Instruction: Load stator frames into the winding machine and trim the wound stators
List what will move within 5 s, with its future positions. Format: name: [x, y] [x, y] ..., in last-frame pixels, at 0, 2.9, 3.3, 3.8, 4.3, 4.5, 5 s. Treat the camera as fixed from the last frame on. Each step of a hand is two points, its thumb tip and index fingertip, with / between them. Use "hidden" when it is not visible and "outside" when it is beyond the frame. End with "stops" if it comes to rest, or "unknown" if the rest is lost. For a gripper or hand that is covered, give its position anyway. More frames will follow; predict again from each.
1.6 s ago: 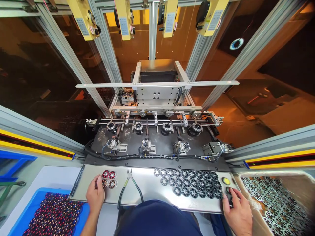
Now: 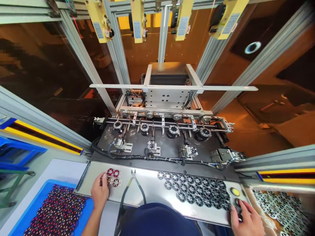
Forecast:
right hand: [232, 208]/[238, 199] [207, 188]/[203, 173] unknown

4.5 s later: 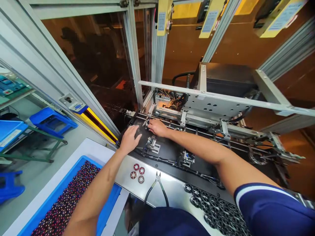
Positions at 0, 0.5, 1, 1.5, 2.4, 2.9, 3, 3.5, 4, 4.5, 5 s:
left hand: [142, 134]/[141, 126] [151, 132]/[152, 125] [150, 133]/[152, 125] [151, 131]/[152, 125] [178, 144]/[181, 134] [175, 146]/[182, 134] [175, 146]/[182, 134] [209, 152]/[212, 143] [207, 155]/[217, 145] [208, 157]/[218, 146] [251, 168]/[258, 159]

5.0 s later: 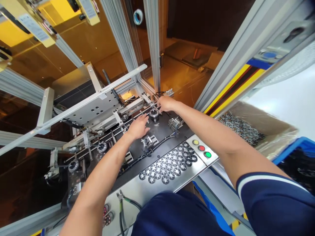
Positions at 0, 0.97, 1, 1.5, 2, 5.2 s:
left hand: [149, 129]/[149, 119] [155, 127]/[157, 113] stops
right hand: [155, 108]/[156, 105] [157, 105]/[159, 104] [157, 106]/[159, 105] [158, 107]/[160, 106] [160, 100]/[161, 97] unknown

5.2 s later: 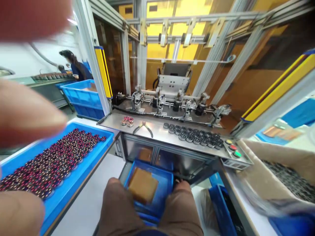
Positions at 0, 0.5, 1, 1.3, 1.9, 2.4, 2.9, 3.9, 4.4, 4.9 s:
copper-wound stator: [124, 123] [123, 120] [119, 128] [143, 166] [153, 172] [154, 174] [156, 168] [160, 174] stops

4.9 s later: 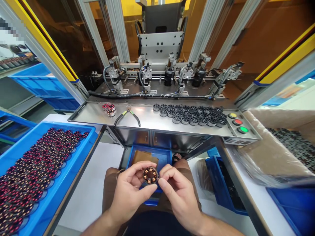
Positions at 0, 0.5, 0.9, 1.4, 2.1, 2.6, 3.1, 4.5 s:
copper-wound stator: [150, 176] [150, 182] [152, 185] [149, 183] [149, 189] [151, 192] [155, 195] [157, 181]
left hand: [156, 185]/[153, 168] [152, 187]/[152, 173] [153, 190]/[154, 176] [154, 190]/[153, 174] [151, 197]/[155, 181] [155, 200]/[156, 183] [160, 214]/[161, 186] [145, 201]/[156, 185]
right hand: [163, 179]/[164, 186] [164, 174]/[165, 182] [165, 170]/[164, 179] [164, 187]/[165, 193] [167, 189]/[164, 187] [170, 205]/[165, 205] [163, 214]/[160, 210] [172, 182]/[169, 190]

